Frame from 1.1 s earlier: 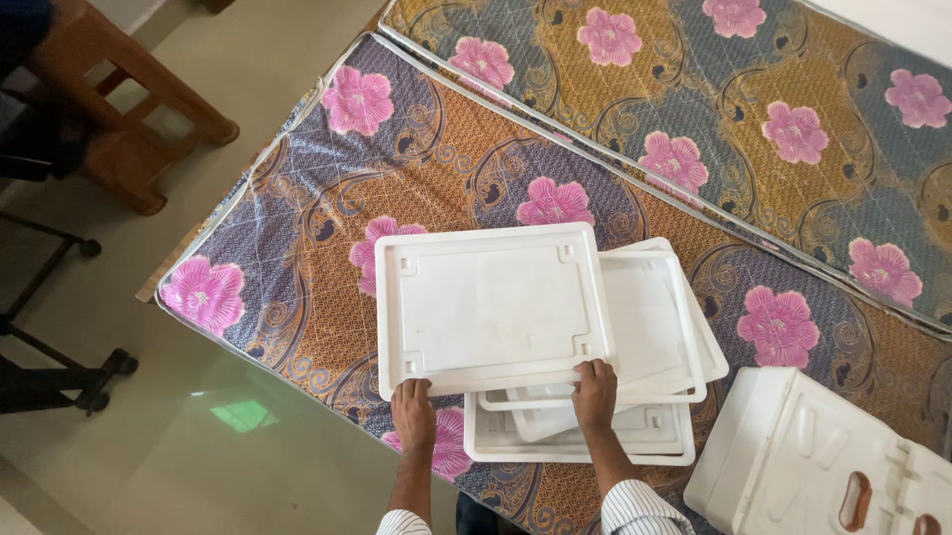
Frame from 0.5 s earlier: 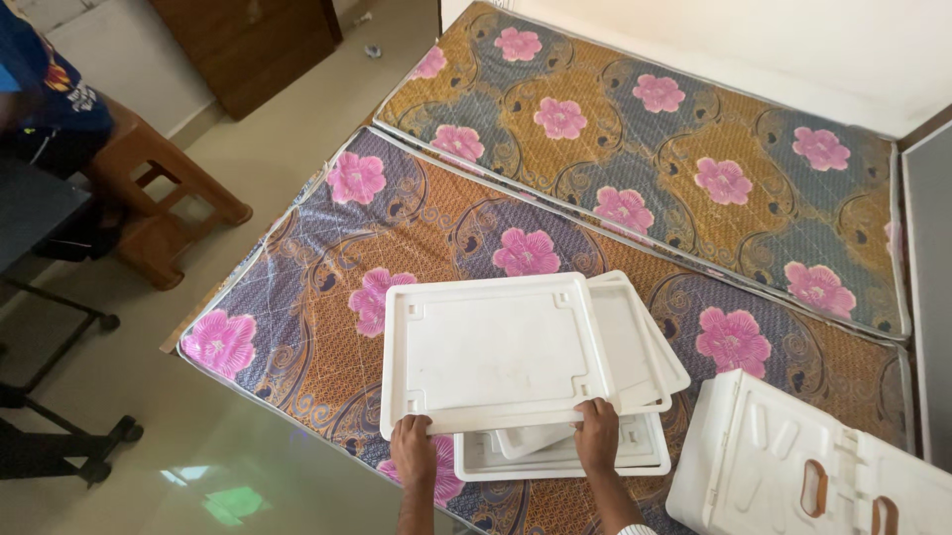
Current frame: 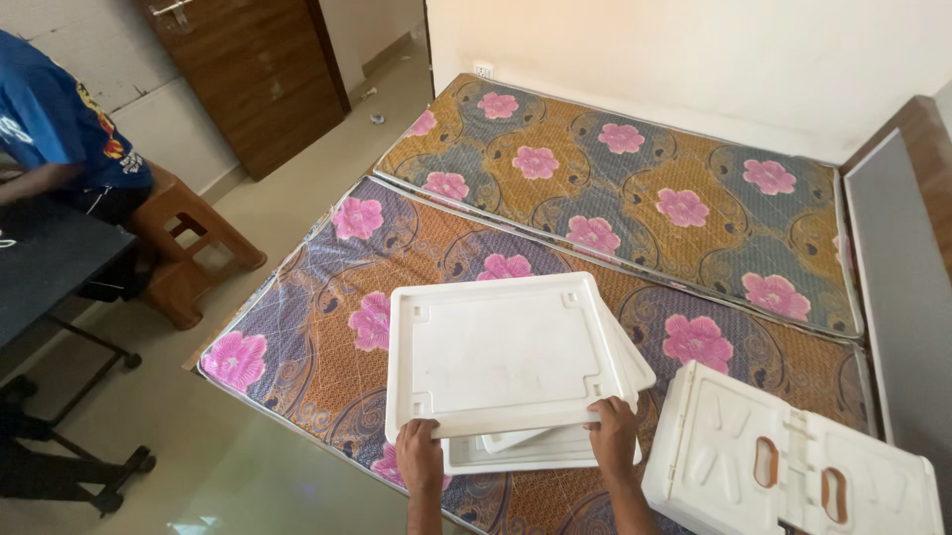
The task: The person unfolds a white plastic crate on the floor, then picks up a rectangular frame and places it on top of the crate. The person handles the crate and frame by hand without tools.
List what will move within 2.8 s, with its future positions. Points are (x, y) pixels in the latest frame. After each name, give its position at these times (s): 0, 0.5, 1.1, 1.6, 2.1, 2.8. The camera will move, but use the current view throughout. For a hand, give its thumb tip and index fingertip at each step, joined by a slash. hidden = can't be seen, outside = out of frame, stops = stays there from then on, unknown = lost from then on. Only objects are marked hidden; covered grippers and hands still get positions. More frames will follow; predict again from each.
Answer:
white rectangular plastic lid: (503, 355) (530, 346) (588, 344) (629, 348) (697, 393) outside
left hand: (433, 431)/(435, 422) (443, 425)/(445, 413) (477, 407)/(486, 398) (508, 397)/(518, 389) (559, 419)/(571, 411) (687, 518)/(706, 511)
right hand: (592, 420)/(590, 408) (625, 432)/(625, 417) (664, 456)/(677, 443) (695, 475)/(707, 462) outside/(766, 534) outside

